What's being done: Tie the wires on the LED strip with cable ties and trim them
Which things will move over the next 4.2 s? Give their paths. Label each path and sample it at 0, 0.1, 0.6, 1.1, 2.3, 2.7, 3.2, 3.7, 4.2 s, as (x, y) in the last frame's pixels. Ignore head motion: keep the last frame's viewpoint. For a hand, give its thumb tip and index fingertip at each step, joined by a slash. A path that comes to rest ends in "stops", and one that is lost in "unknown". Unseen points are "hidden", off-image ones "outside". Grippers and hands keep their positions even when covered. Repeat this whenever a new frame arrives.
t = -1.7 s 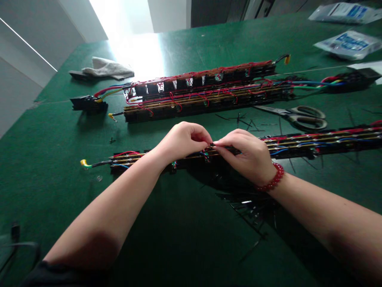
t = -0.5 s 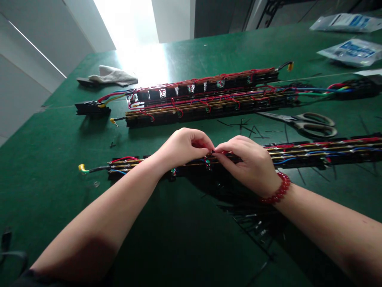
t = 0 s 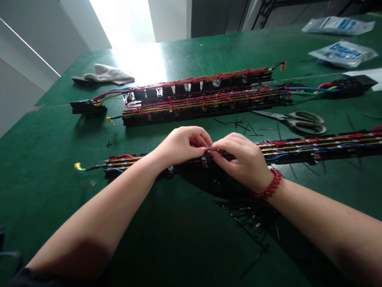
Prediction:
black cable tie: (208, 148) (208, 148) (210, 150) (211, 151) (204, 141) (203, 141) (202, 142) (201, 143) (199, 140)
left hand: (206, 151)/(210, 147) (206, 151)/(211, 148) (206, 152)/(211, 150) (207, 153)/(210, 153) (207, 146)/(202, 145) (207, 146)/(201, 144) (204, 143)/(200, 143) (203, 141)/(200, 141) (200, 139)/(199, 140)

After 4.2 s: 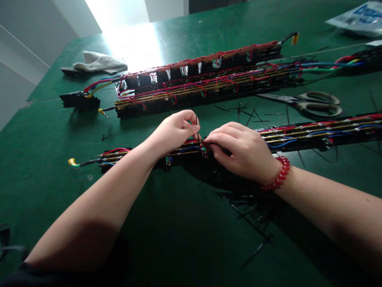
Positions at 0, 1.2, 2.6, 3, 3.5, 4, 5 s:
black cable tie: hidden hidden (236, 183) (220, 144) (219, 141) (222, 141) (218, 131)
left hand: (199, 127)/(198, 129) (199, 131)/(196, 132) (221, 178)/(220, 182) (193, 149)/(191, 163) (206, 153)/(197, 166) (209, 155)/(200, 167) (201, 149)/(199, 150)
right hand: (212, 144)/(205, 144) (212, 145)/(204, 144) (215, 139)/(206, 142) (244, 109)/(236, 123) (225, 127)/(225, 130) (225, 127)/(225, 132) (218, 122)/(219, 126)

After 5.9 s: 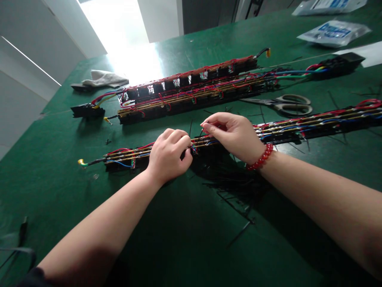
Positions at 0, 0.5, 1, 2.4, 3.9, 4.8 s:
black cable tie: (201, 132) (199, 135) (197, 138) (197, 144) stops
left hand: (187, 148)/(189, 148) (190, 149)/(190, 147) (195, 149)/(190, 147) stops
right hand: (201, 125)/(201, 128) (199, 130)/(199, 133) (198, 134)/(197, 136) (199, 144)/(199, 145) (200, 141)/(198, 144) (200, 144)/(199, 145)

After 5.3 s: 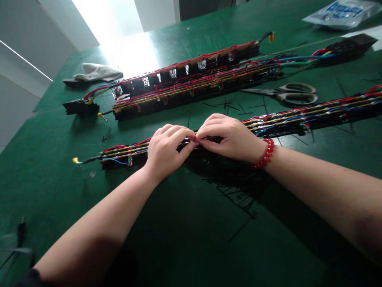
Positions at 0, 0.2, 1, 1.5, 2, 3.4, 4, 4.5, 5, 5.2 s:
black cable tie: (195, 140) (197, 141) (199, 141) (201, 139) (197, 141) (198, 148) (198, 149) (199, 150) stops
left hand: (198, 141)/(194, 138) (194, 141)/(195, 138) (195, 142)/(193, 146) (192, 141)/(190, 146) (193, 141)/(194, 139) (191, 143)/(193, 142) (191, 144)/(194, 141) (192, 143)/(194, 140) (190, 144)/(192, 141) (194, 144)/(193, 141)
right hand: (199, 140)/(196, 142) (200, 140)/(198, 142) (204, 140)/(201, 142) (207, 136)/(206, 138) (199, 138)/(200, 136) (199, 151)/(204, 151) (200, 151)/(203, 150) (201, 153)/(203, 150) (201, 155)/(201, 154) (199, 156)/(202, 157)

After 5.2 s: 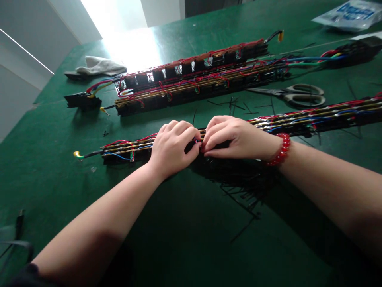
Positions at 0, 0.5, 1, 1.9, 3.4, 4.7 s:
black cable tie: (202, 151) (200, 152) (202, 150) (201, 150) (205, 139) (182, 108)
left hand: (198, 142)/(197, 140) (194, 141)/(197, 139) (193, 143)/(197, 139) (196, 142)/(197, 139) (193, 139)/(198, 135) (192, 134)/(196, 122)
right hand: (204, 155)/(206, 156) (203, 153)/(205, 156) (202, 155)/(206, 157) (208, 163)/(211, 164) (210, 142)/(214, 133) (184, 94)/(192, 96)

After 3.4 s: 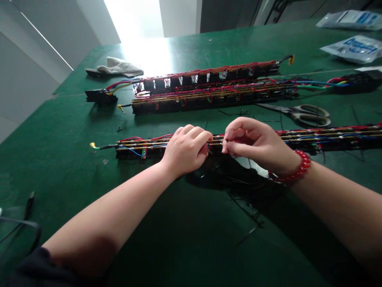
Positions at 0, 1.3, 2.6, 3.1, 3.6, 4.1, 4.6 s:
black cable tie: (218, 145) (199, 114) (193, 127) (189, 130) (185, 132) (184, 137) (181, 142)
left hand: (205, 144)/(209, 141) (206, 139)/(212, 128) (184, 137)/(182, 135) (181, 138)/(180, 137) (180, 136)/(180, 135) (178, 137)/(181, 135) (172, 134)/(177, 138)
right hand: (223, 148)/(228, 140) (204, 102)/(210, 104) (201, 119)/(203, 116) (197, 122)/(200, 119) (194, 129)/(199, 128) (195, 140)/(193, 139) (192, 148)/(186, 150)

